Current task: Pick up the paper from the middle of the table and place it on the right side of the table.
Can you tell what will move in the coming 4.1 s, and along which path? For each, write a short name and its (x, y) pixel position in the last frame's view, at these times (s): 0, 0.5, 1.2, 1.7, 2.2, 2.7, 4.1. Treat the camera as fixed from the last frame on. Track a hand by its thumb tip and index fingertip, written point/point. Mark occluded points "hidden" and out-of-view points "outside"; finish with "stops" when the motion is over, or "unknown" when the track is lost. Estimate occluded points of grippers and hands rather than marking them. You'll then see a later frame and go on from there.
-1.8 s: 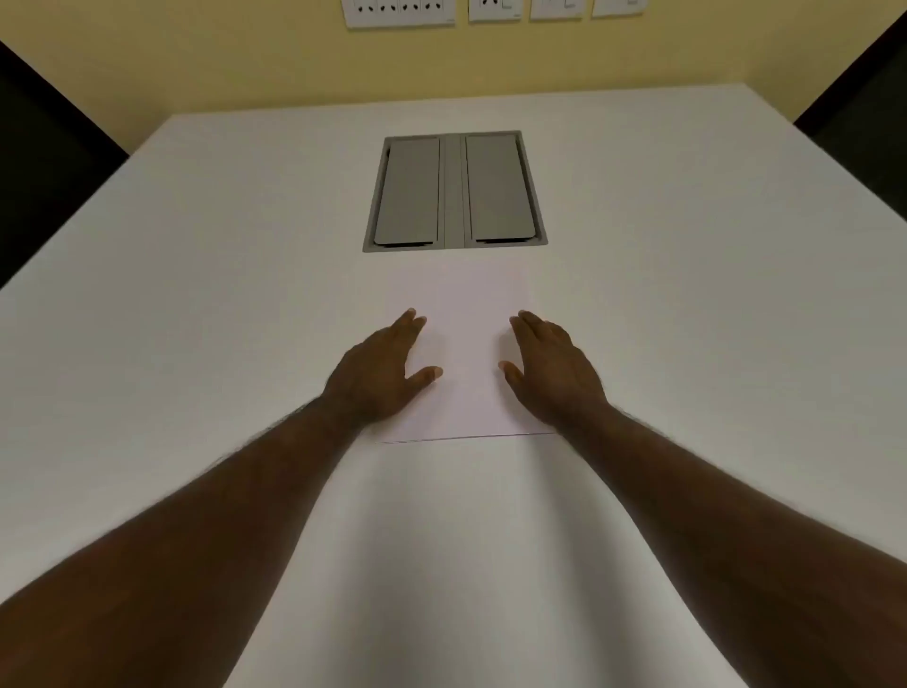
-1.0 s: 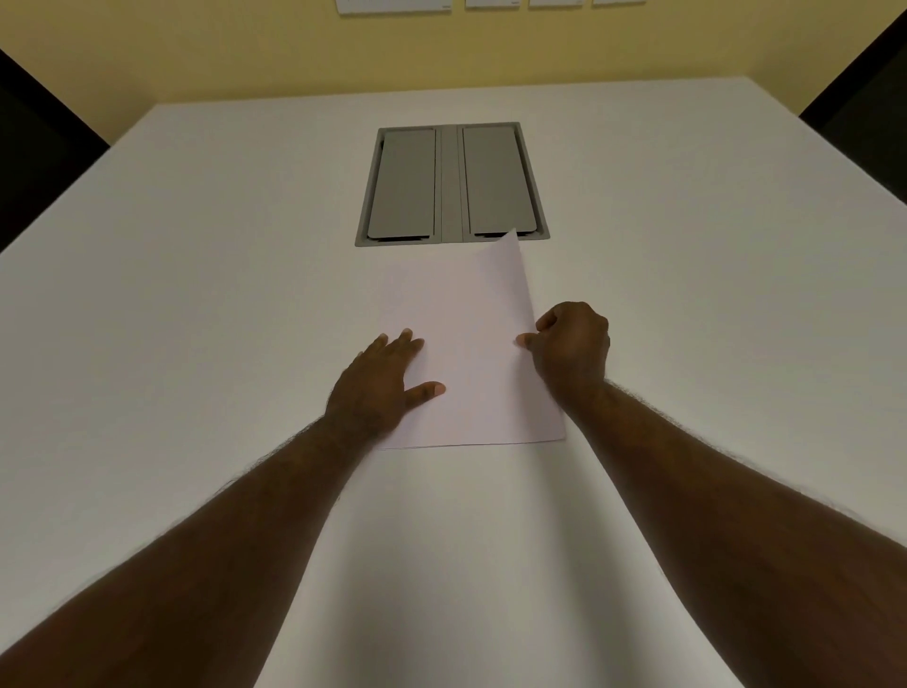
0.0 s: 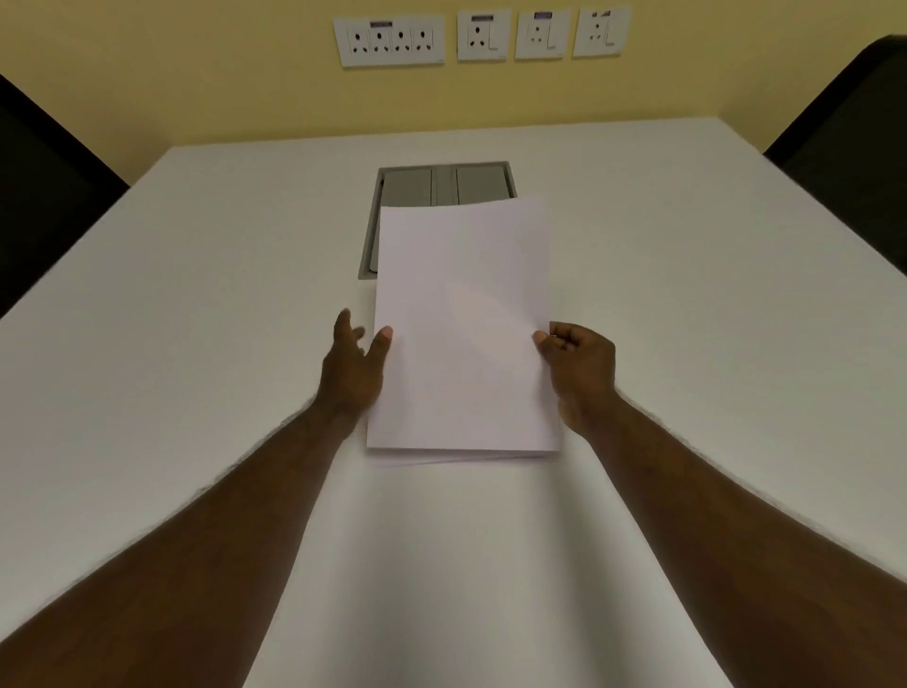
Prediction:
white paper sheet: (463, 329) (515, 240) hidden hidden outside outside outside
left hand: (386, 330)/(347, 312) (341, 233)/(345, 213) unknown
right hand: (534, 338)/(535, 330) (683, 246)/(673, 232) unknown

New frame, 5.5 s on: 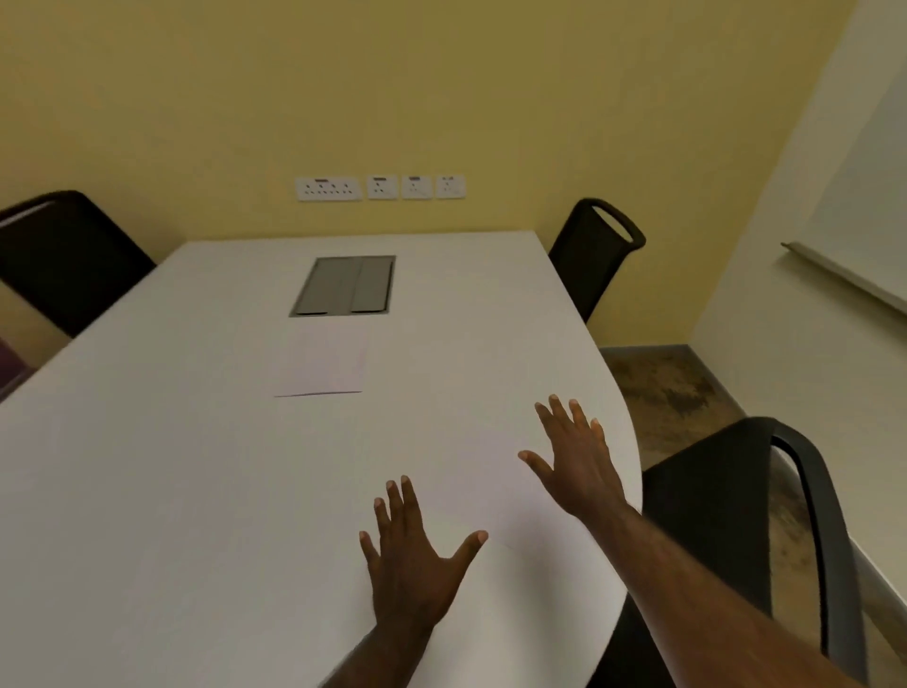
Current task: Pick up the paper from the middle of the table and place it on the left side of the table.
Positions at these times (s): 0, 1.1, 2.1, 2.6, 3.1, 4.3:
white paper sheet: (323, 357) (323, 357) (323, 357) (323, 357) (334, 359) (336, 335)
left hand: (476, 530)/(389, 478) (132, 488)/(104, 415) (274, 376)/(257, 346) (301, 366)/(296, 351) (305, 380)/(302, 364) (282, 336)/(267, 330)
right hand: (520, 446)/(539, 398) (237, 445)/(270, 400) (330, 381)/(351, 359) (346, 370)/(367, 352) (355, 361)/(367, 357) (353, 342)/(359, 338)

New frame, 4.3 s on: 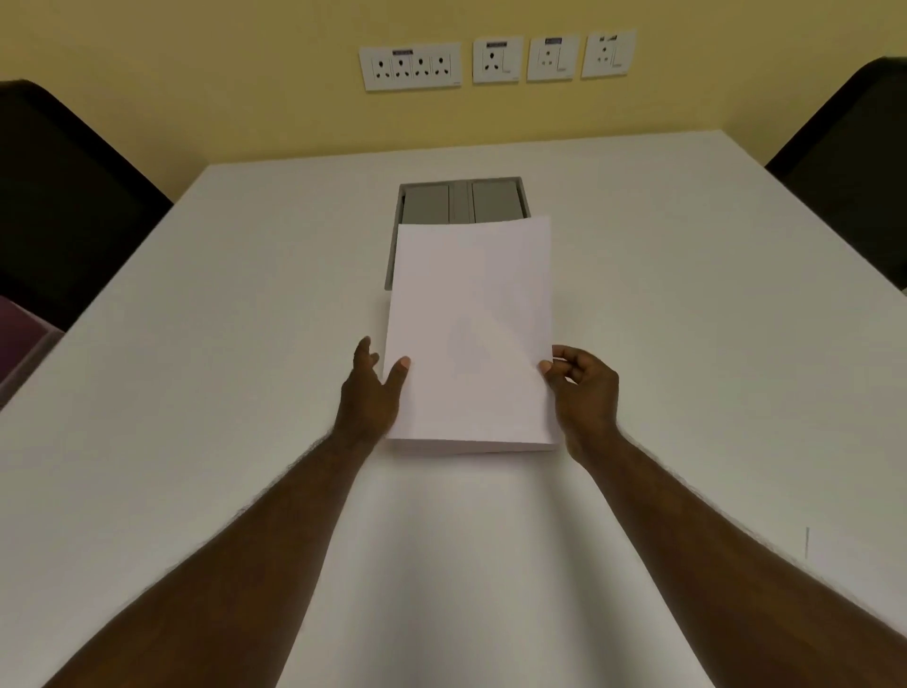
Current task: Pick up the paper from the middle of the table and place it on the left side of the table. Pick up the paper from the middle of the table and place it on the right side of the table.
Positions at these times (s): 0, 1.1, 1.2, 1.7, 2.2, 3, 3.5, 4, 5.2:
white paper sheet: (472, 332) (298, 539) (276, 571) (229, 646) (232, 655) (232, 637) (232, 637) (232, 637) hidden
left hand: (404, 358)/(368, 340) outside/(2, 671) outside outside outside outside outside/(33, 634) (306, 577)/(271, 464) (449, 424)/(434, 380)
right hand: (542, 367)/(547, 355) outside/(381, 685) outside outside outside outside outside/(221, 659) (448, 528)/(513, 436) (516, 382)/(535, 348)

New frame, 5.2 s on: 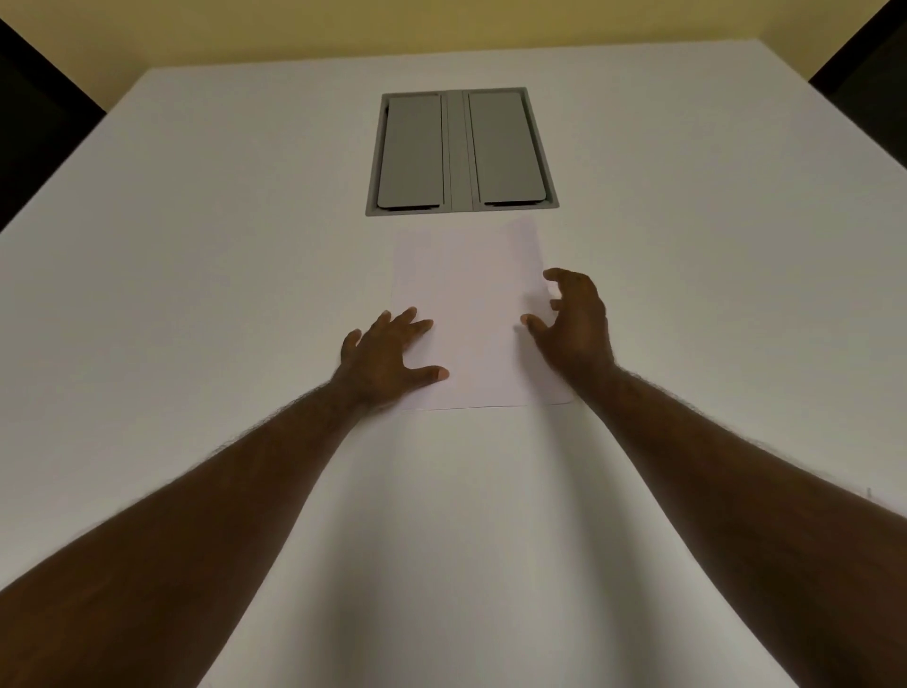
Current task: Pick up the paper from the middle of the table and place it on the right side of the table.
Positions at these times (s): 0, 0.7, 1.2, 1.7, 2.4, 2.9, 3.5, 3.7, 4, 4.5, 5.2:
white paper sheet: (475, 309) (476, 315) (472, 288) (528, 26) hidden hidden hidden hidden hidden hidden outside
left hand: (444, 368)/(425, 318) (443, 377)/(427, 324) (437, 338)/(394, 283) (313, 7)/outside unknown
right hand: (526, 318)/(550, 277) (557, 313)/(548, 298) (542, 303)/(543, 285) (717, 57)/(723, 23) unknown

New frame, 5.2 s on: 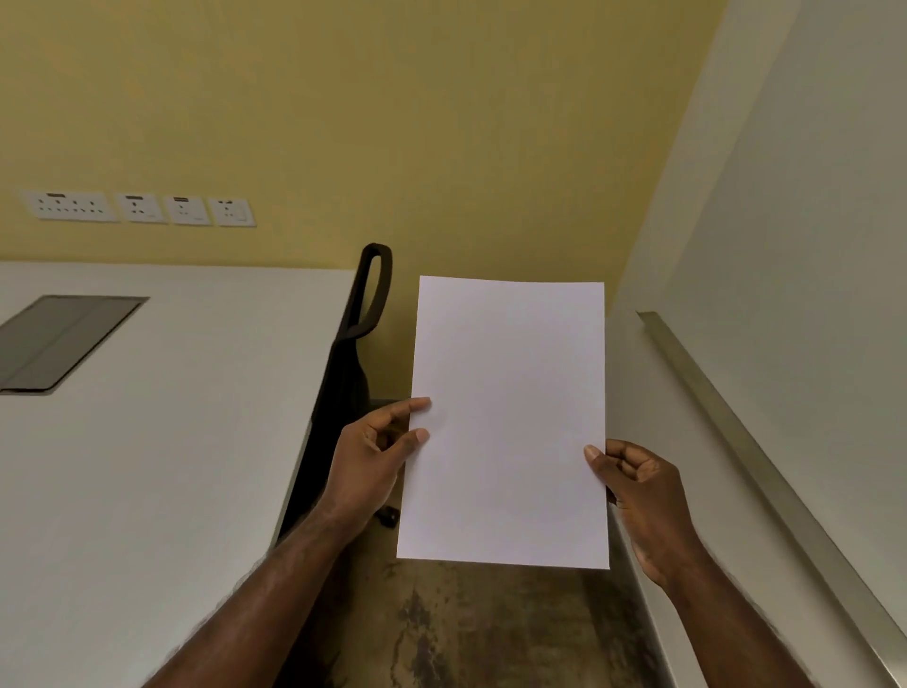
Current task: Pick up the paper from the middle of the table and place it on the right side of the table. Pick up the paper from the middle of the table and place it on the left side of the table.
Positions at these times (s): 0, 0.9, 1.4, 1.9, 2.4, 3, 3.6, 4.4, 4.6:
white paper sheet: (507, 418) (412, 248) (320, 241) (257, 277) (245, 336) (246, 346) stops
left hand: (425, 429)/(430, 402) (375, 259)/(367, 241) (295, 255)/(283, 240) (261, 292)/(232, 283) (247, 352)/(215, 348) (263, 364)/(235, 362) (268, 361)/(237, 359) (223, 329)/(162, 334) (248, 377)/(179, 393)
right hand: (589, 451)/(585, 442) (453, 249)/(449, 250) (356, 233)/(352, 234) (279, 257)/(275, 259) (267, 316)/(255, 315) (272, 330)/(252, 327) (271, 330)/(250, 327) (196, 322)/(146, 314) (201, 371)/(141, 371)

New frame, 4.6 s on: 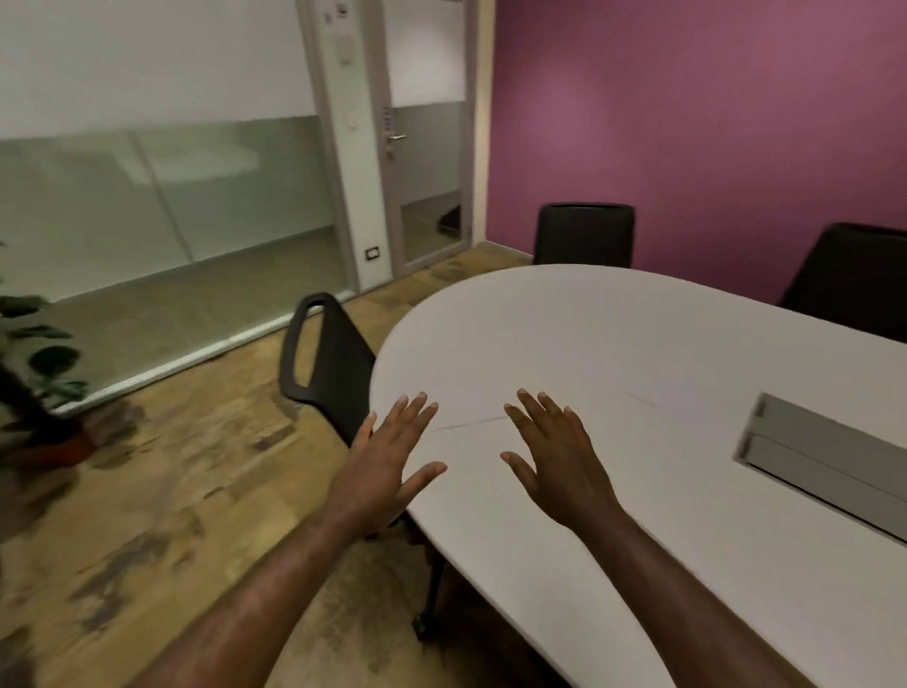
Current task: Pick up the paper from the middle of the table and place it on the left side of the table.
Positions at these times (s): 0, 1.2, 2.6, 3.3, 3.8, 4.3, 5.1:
left hand: (442, 463)/(432, 402) (148, 273)/(139, 249) (378, 190)/(389, 181) (481, 198)/(501, 193) (544, 228)/(567, 230) (602, 278)/(626, 280) (651, 367)/(680, 373)
right hand: (507, 453)/(510, 406) (243, 273)/(246, 250) (405, 204)/(419, 201) (481, 228)/(495, 227) (530, 266)/(543, 266) (580, 307)/(593, 312) (647, 381)/(661, 393)

